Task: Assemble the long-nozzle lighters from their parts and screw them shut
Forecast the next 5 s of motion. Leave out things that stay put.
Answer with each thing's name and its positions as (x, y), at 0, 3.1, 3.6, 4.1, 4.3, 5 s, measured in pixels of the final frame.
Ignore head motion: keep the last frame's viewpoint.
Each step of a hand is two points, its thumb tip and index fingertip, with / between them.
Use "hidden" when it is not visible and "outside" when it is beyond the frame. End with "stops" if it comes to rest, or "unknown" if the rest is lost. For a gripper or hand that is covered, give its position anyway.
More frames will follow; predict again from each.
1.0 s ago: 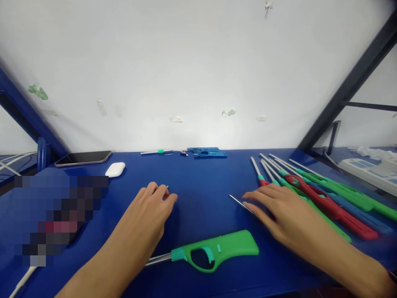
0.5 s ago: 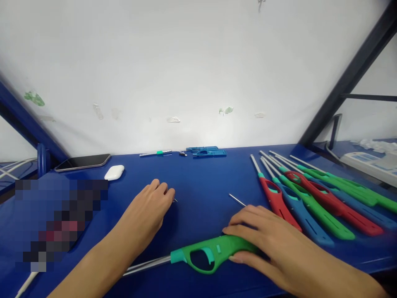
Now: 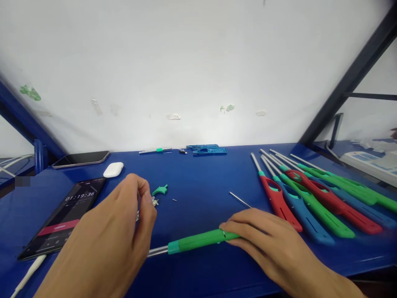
green long-nozzle lighter: (208, 238) (232, 250) (232, 251) (176, 259) (175, 260) (235, 246)
small screwdriver with red and clear handle: (244, 203) hidden hidden (278, 246) (270, 240) (259, 226)
left hand: (146, 194)/(146, 207) (216, 238)/(230, 214) (216, 240)/(234, 218) (238, 246)/(256, 222) (237, 241)/(256, 220) (232, 256)/(230, 235)

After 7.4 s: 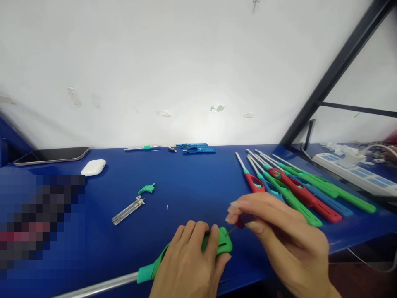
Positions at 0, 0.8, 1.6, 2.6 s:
small screwdriver with red and clear handle: (240, 223) (241, 219) (242, 215) (239, 224)
right hand: (245, 218)/(232, 207) (236, 218)/(236, 202) (245, 217)/(233, 200) (239, 224)/(237, 217)

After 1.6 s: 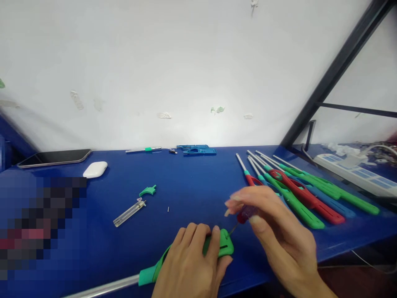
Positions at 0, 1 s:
small screwdriver with red and clear handle: (243, 216) (240, 225)
right hand: (246, 218)/(234, 201) (240, 226)/(238, 218)

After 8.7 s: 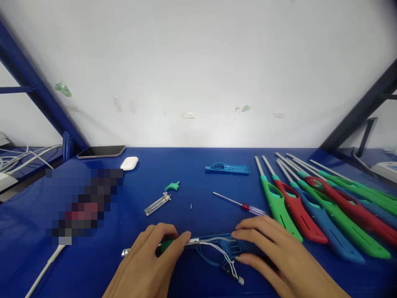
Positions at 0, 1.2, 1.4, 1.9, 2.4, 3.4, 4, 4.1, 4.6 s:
metal nozzle with teal collar and wired igniter: (166, 246) (170, 244) (171, 245) (171, 246) (169, 247) (186, 235) (154, 236) (155, 237) (161, 240)
teal plastic trigger: (172, 186) (172, 186) (172, 186) (172, 186) (172, 186) (207, 227) (219, 243) (220, 244) (223, 245)
left hand: (171, 254)/(191, 234) (189, 245)/(198, 228) (187, 245)/(201, 232) (187, 244)/(201, 232) (183, 242)/(196, 224) (190, 230)/(199, 224) (193, 242)/(212, 238) (195, 241)/(213, 238) (201, 245)/(215, 242)
right hand: (238, 256)/(228, 236) (243, 274)/(236, 242) (235, 293)/(238, 266) (243, 243)/(238, 244) (239, 245)/(232, 241) (238, 247)/(231, 242) (244, 245)/(234, 242) (244, 245)/(235, 243) (242, 247)/(236, 247)

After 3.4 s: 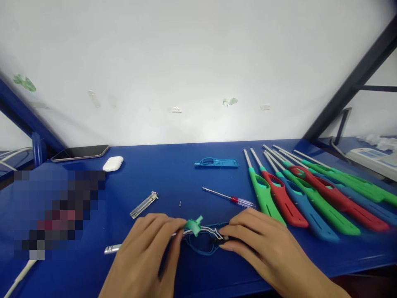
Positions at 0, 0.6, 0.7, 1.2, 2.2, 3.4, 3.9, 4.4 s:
metal nozzle with teal collar and wired igniter: (174, 235) (138, 241) (139, 241) (146, 244) (143, 256) (144, 247) (146, 244) (148, 239)
teal plastic trigger: (194, 226) (206, 241) (207, 241) (210, 242) (211, 245) (209, 239) stops
left hand: (176, 230)/(185, 223) (180, 242)/(200, 235) (182, 241)/(201, 235) (188, 244)/(203, 239) (184, 248)/(205, 241) (176, 240)/(201, 230) (171, 245)/(200, 230) (172, 241)/(200, 228)
right hand: (226, 241)/(219, 237) (231, 239)/(223, 236) (231, 240)/(223, 237) (230, 241)/(223, 242) (234, 245)/(228, 250) (231, 245)/(222, 244) stops

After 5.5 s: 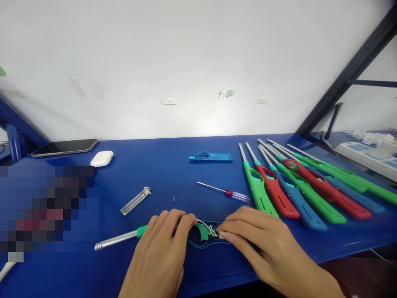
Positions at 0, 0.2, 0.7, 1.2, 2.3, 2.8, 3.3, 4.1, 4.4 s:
blue lighter base shell: (213, 234) (216, 234) (222, 240) (224, 249) (215, 248) (219, 246) (214, 248) (212, 244) (213, 244)
metal nozzle with teal collar and wired igniter: (141, 232) (142, 229) (143, 227) (145, 224) (145, 222) (144, 224) (144, 224) (143, 225) (142, 227)
teal plastic trigger: (203, 233) (202, 232) (202, 233) (201, 240) stops
left hand: (163, 243)/(195, 221) (164, 240)/(195, 223) (163, 242)/(193, 227) (164, 244)/(193, 232) (164, 245)/(192, 232) (169, 247)/(194, 228) (165, 247)/(195, 228) (171, 250)/(196, 230) (188, 255)/(198, 235)
right hand: (225, 234)/(215, 237) (225, 228)/(214, 232) (219, 230)/(211, 236) (211, 233)/(205, 233) (215, 229)/(219, 240) (211, 225)/(208, 221) (223, 245)/(219, 249) (227, 247)/(216, 244) (229, 246)/(215, 246)

